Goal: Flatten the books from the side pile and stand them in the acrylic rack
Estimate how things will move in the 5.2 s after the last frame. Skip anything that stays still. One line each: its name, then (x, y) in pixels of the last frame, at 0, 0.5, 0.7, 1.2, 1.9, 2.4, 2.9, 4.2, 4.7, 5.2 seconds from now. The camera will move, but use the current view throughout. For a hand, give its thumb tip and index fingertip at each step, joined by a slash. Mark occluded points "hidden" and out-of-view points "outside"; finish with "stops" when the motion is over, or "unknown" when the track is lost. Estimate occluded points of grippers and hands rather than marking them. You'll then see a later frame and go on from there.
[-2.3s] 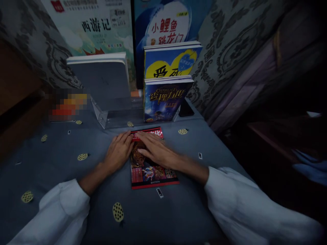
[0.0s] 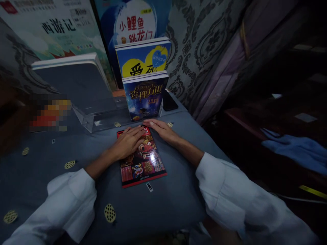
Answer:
red folk-culture book with mask cover: (139, 153) (139, 152) (138, 154) (138, 153) (137, 148) stops
left hand: (143, 140)/(147, 132) (149, 140)/(152, 134) (150, 145)/(154, 140) (157, 168)/(159, 150) (159, 170)/(159, 149) (158, 171)/(163, 162) (157, 174)/(163, 166) (117, 201)/(128, 185) (118, 200)/(127, 187) (120, 205)/(127, 191)
right hand: (147, 121)/(141, 121) (147, 124)/(140, 124) (147, 126)/(140, 126) (146, 130)/(139, 129) (147, 133)/(139, 130) (144, 137)/(139, 129) (148, 149)/(143, 136) (132, 214)/(125, 183) (161, 196)/(155, 171) (135, 212)/(121, 186)

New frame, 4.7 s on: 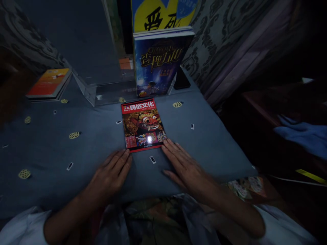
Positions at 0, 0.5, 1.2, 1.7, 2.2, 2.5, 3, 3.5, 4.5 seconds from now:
red folk-culture book with mask cover: (143, 123) (143, 123) (143, 124) (143, 124) (143, 124) (144, 124) (143, 125) (145, 124) (99, 59)
left hand: (124, 168)/(132, 158) (125, 172)/(132, 162) (123, 169)/(131, 161) (123, 167)/(132, 160) (121, 167)/(133, 159) (126, 154)/(134, 153) (133, 127)/(130, 114) (131, 115)/(134, 112) (62, 70)/(64, 51)
right hand: (164, 168)/(162, 146) (140, 179)/(127, 157) (127, 143)/(119, 133) (125, 121)/(118, 114) (141, 113)/(135, 105) (146, 117)/(145, 106) (152, 137)/(147, 120) (158, 129)/(158, 107) (123, 73)/(120, 74)

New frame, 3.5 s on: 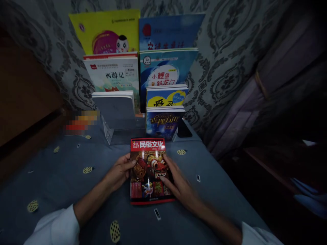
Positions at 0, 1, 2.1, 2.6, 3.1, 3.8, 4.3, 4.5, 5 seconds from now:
red folk-culture book with mask cover: (150, 169) (129, 124) (121, 110) (120, 110) (120, 111) (121, 111) (116, 111) stops
left hand: (140, 161)/(142, 156) (104, 129)/(109, 120) (101, 105)/(95, 90) (98, 103)/(96, 86) (96, 99)/(90, 87) (93, 102)/(98, 96) (84, 128)/(82, 128) (83, 130)/(82, 131) (90, 133)/(87, 129)
right hand: (162, 176)/(163, 154) (139, 134)/(136, 132) (131, 112)/(132, 100) (129, 114)/(131, 103) (127, 115)/(130, 105) (126, 116)/(128, 108) (124, 109)/(131, 92) (125, 108)/(129, 91) (125, 107)/(126, 89)

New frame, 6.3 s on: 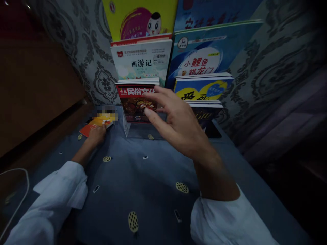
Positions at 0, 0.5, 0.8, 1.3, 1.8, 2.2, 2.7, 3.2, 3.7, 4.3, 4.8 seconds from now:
orange and yellow paperback: (98, 125) (100, 154) (103, 165) (112, 167) (189, 185) (191, 180) (165, 168) stops
left hand: (102, 132)/(104, 125) (87, 172)/(102, 158) (89, 189)/(91, 167) (91, 193)/(98, 170) (164, 202)/(168, 172) (124, 150)/(120, 140) (121, 153)/(122, 145) (179, 164)/(183, 154) (186, 162)/(189, 153) (186, 162)/(190, 154) (194, 186)/(192, 162)
right hand: (145, 111)/(138, 97) (140, 166)/(136, 160) (138, 174)/(133, 162) (142, 179)/(139, 161) (205, 180)/(202, 165) (208, 177)/(205, 165) (178, 162)/(177, 151) (197, 149)/(191, 144) (196, 152)/(189, 146) stops

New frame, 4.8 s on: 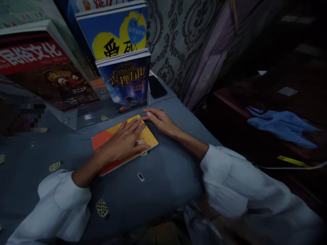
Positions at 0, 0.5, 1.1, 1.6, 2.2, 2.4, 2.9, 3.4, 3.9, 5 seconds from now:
orange and yellow paperback: (124, 144) (122, 141) (122, 140) (122, 141) (120, 149) (120, 149) (123, 146) stops
left hand: (149, 146)/(146, 125) (149, 144)/(148, 124) (149, 144)/(155, 134) (138, 140)/(139, 123) (129, 131)/(121, 127) (128, 131)/(121, 123) (126, 126)/(118, 123) (135, 127)/(135, 118) (135, 127)/(136, 121) (148, 177)/(145, 141)
right hand: (145, 112)/(140, 111) (143, 114)/(137, 112) (144, 113)/(139, 116) (143, 120)/(143, 126) (142, 116)/(138, 114) (141, 116)/(141, 118) (137, 115)/(135, 114) (132, 114)/(129, 114) (136, 113)/(132, 116) (137, 113)/(135, 116)

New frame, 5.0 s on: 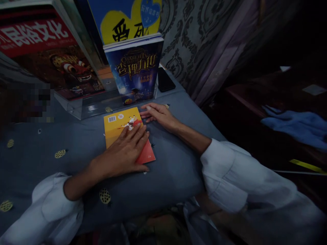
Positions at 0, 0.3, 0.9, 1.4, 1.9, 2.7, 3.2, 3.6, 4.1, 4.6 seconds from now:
orange and yellow paperback: (128, 136) (126, 133) (124, 130) (124, 130) (123, 132) (121, 131) (125, 132) (124, 131) (120, 132) (122, 133)
left hand: (151, 170)/(150, 134) (149, 157)/(148, 130) (147, 151)/(146, 128) (145, 149)/(150, 137) (138, 158)/(149, 145) (107, 181)/(119, 163) (110, 132)/(105, 119) (102, 124)/(97, 116) (100, 126)/(101, 116) (104, 143)/(114, 129)
right hand: (143, 106)/(140, 109) (142, 108)/(138, 110) (143, 113)/(139, 115) (148, 123)/(142, 125) (150, 139)/(141, 135) (150, 162)/(139, 148) (132, 129)/(127, 120) (133, 129)/(128, 118) (131, 122)/(131, 115) (139, 127)/(130, 121)

